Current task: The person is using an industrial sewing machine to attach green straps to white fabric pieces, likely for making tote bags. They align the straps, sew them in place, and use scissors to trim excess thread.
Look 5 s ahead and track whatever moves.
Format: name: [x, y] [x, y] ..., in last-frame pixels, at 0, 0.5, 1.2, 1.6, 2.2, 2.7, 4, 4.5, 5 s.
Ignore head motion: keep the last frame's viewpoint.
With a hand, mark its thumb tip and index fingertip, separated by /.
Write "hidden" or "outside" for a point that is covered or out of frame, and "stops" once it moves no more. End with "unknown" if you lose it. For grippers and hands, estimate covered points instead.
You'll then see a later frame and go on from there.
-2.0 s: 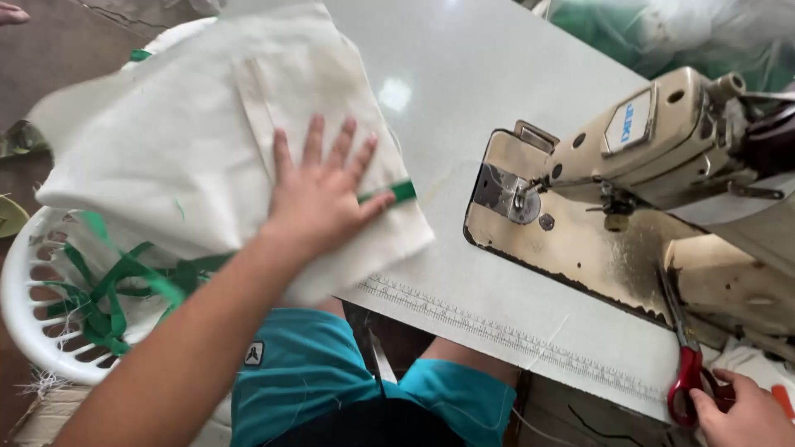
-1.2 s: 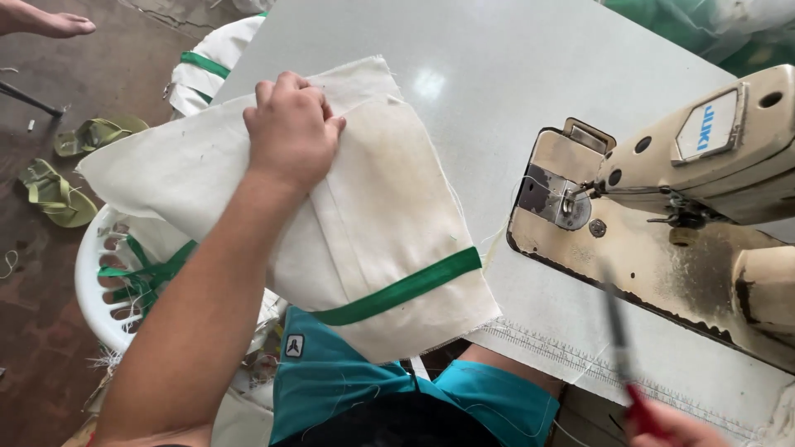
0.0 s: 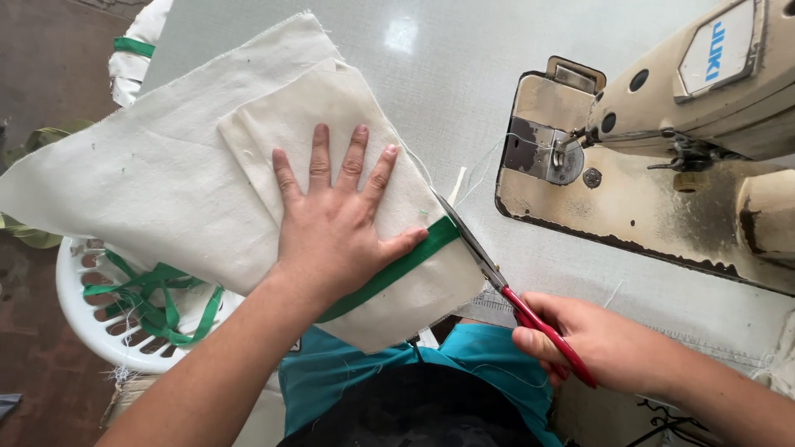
white fabric bag panel with pocket: [261, 186] [256, 154] [313, 70] [396, 149] [442, 183] [447, 132] [421, 156] stops
long green strap: [391, 273] [377, 221] [378, 176] [481, 262] outside [412, 211] [406, 291] [461, 259] [455, 262]
red-handled scissors: [503, 288] [632, 287] [715, 219] stops
left hand: [427, 236]/[392, 145] [420, 155]/[358, 82] [379, 358]/[381, 366] outside outside [530, 68]/[521, 13] [269, 86]/[292, 106] [308, 111]/[305, 135] [317, 161]/[341, 86]
right hand: [512, 335]/[511, 340] [623, 340]/[640, 347] [361, 265]/[343, 200] outside/[347, 435] outside/[390, 435] [456, 288]/[481, 233] [476, 434]/[450, 357] [474, 300]/[453, 296] [472, 285]/[467, 247]

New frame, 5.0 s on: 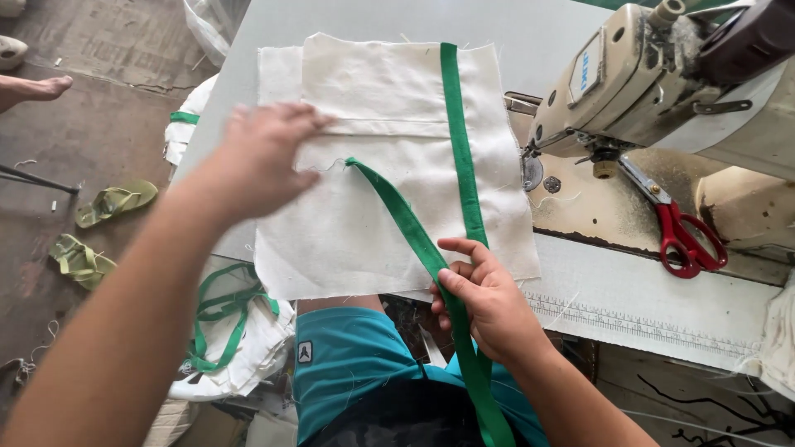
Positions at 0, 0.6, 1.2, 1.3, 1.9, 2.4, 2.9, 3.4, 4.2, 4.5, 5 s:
white fabric bag panel with pocket: [395, 171] [395, 171] [370, 194] [375, 192] [375, 192] [378, 172] [370, 160] stops
long green strap: [429, 255] [366, 236] [430, 199] [429, 197] [435, 192] [429, 202] [435, 199] [435, 194] [436, 212] [439, 221] [434, 222]
left hand: [314, 177]/[332, 123] [302, 122]/[308, 122] [419, 96]/[421, 96] [421, 92]/[421, 97] [423, 87]/[419, 75] [440, 127]/[433, 90] [439, 125]/[436, 79] [438, 123]/[435, 81] [436, 221]/[439, 199] [434, 219]/[439, 198] [430, 250]/[435, 195]
right hand: [442, 271]/[439, 243] [442, 323]/[415, 317] [432, 256]/[427, 243] [439, 255]/[427, 242] [437, 248]/[430, 225] [427, 303]/[415, 279] [447, 299]/[423, 280] [445, 295]/[424, 277] [442, 308]/[422, 289] [424, 321]/[412, 284] [703, 282]/[697, 268]

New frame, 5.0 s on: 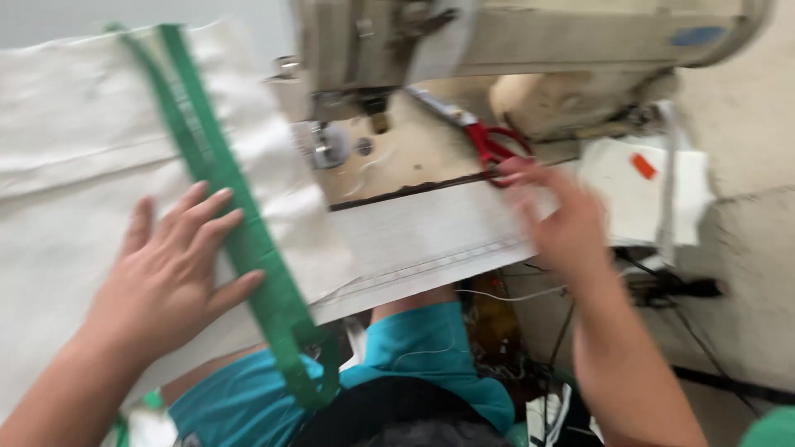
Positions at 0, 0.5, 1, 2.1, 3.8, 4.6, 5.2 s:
white fabric bag panel with pocket: [149, 199] [149, 199] [149, 199] [158, 266] [348, 247] [386, 243] [400, 237]
long green strap: [248, 248] [250, 244] [243, 250] [268, 258] [343, 252] [366, 265] [360, 266]
orange tailor's chalk: [642, 165] [632, 151] [199, 264] [511, 171] [571, 179] stops
left hand: [258, 281]/[236, 216] [266, 288]/[235, 211] [273, 294]/[236, 208] [331, 336]/[282, 255] [349, 262]/[342, 206] [343, 293]/[304, 233] [356, 282]/[318, 211]
right hand: [518, 193]/[510, 182] [623, 159]/[631, 152] [253, 255]/[241, 252] [522, 176]/[530, 158] [425, 152]/[418, 153] [369, 251]/[351, 201] [358, 252]/[337, 203]

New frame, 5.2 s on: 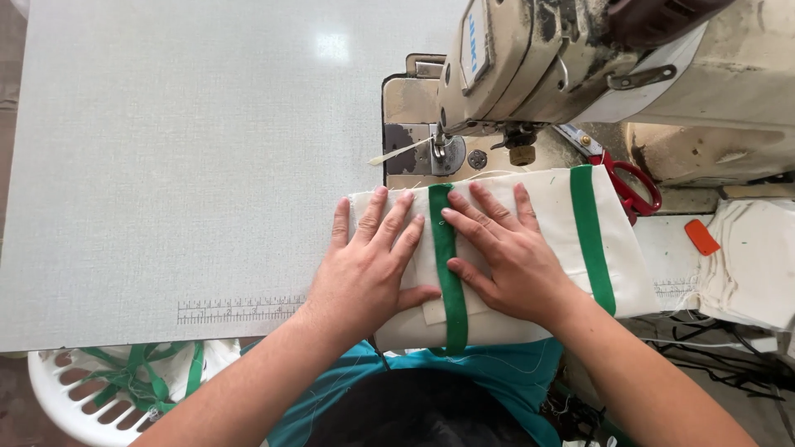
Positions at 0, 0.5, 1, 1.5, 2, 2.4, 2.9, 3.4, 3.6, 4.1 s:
white fabric bag panel with pocket: [494, 258] [497, 258] [480, 256] stops
long green strap: [451, 279] [458, 271] [436, 268] [432, 271] [416, 269] stops
left hand: [443, 293]/[421, 216] [438, 293]/[427, 200] [413, 295]/[405, 198] [412, 298]/[405, 199] [410, 306]/[388, 194] [414, 285]/[395, 192] [409, 273]/[399, 191] stops
right hand: [451, 264]/[442, 213] [475, 248]/[487, 177] [506, 225]/[532, 164] [434, 256]/[427, 210] [413, 252]/[408, 201] [413, 253]/[407, 202] [422, 223]/[421, 204] [478, 184]/[484, 196] [452, 195]/[454, 184] [460, 175]/[458, 163]

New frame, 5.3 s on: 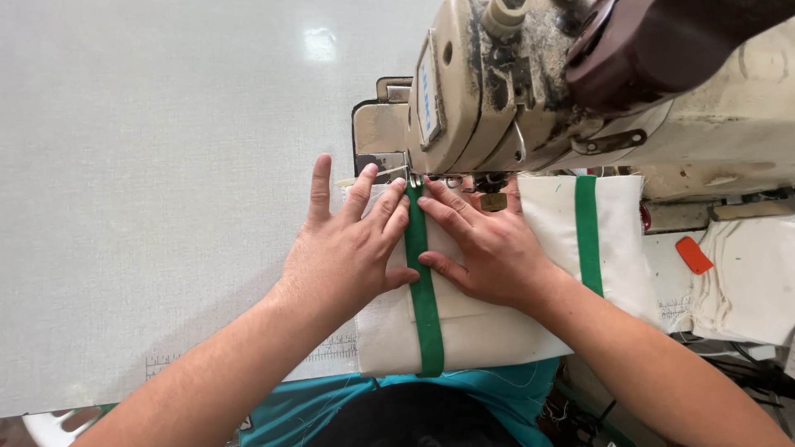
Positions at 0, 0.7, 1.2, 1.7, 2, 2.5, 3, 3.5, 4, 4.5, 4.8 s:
white fabric bag panel with pocket: [499, 273] [491, 271] [492, 264] [492, 264] [492, 265] [491, 264] [495, 273] [495, 281] [492, 272] [489, 281] [489, 251]
long green strap: [424, 288] [418, 286] [411, 282] [410, 285] [410, 284] [411, 284] [418, 314] [423, 317] [419, 300] [399, 317] [305, 249]
left hand: [417, 276]/[406, 195] [416, 265]/[403, 185] [409, 259]/[398, 181] [409, 257]/[398, 180] [410, 252]/[401, 174] [411, 265]/[401, 191] [416, 364]/[402, 348] [374, 321]/[370, 282] [382, 272]/[397, 236] [413, 364]/[384, 275] [305, 273]/[310, 214]

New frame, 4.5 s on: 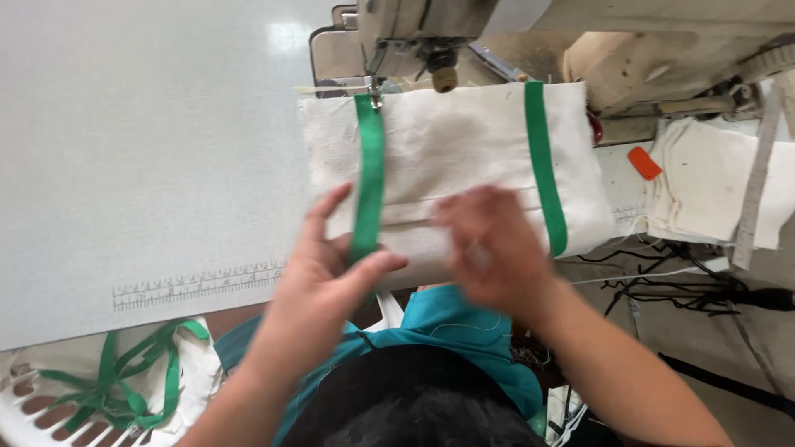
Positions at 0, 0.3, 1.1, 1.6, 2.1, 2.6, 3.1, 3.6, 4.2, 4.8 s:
white fabric bag panel with pocket: [453, 186] [458, 187] [451, 200] [447, 200] [444, 187] [437, 180] [427, 171] [422, 163] [417, 155] [430, 158]
long green strap: [368, 217] [270, 160] [263, 187] stops
red-handled scissors: [593, 124] [597, 132] [611, 170] [568, 341] [400, 315] [391, 296] [386, 285] [381, 258] [375, 228] [426, 292]
left hand: [385, 258]/[352, 186] [273, 188]/[272, 122] [327, 217]/[338, 216] [352, 220]/[358, 232] [355, 220]/[362, 221] [361, 219]/[360, 226] [360, 215]/[356, 227] [361, 213]/[355, 224] [361, 214]/[355, 226] [358, 262]/[337, 248]
right hand: [465, 230]/[452, 211] [609, 140]/[589, 118] [631, 203]/[629, 174] [582, 396]/[568, 390] [407, 350]/[404, 368] [387, 342]/[400, 358] [389, 331]/[393, 351] [387, 308]/[395, 328] [386, 274]/[397, 306] [448, 348]/[477, 344]

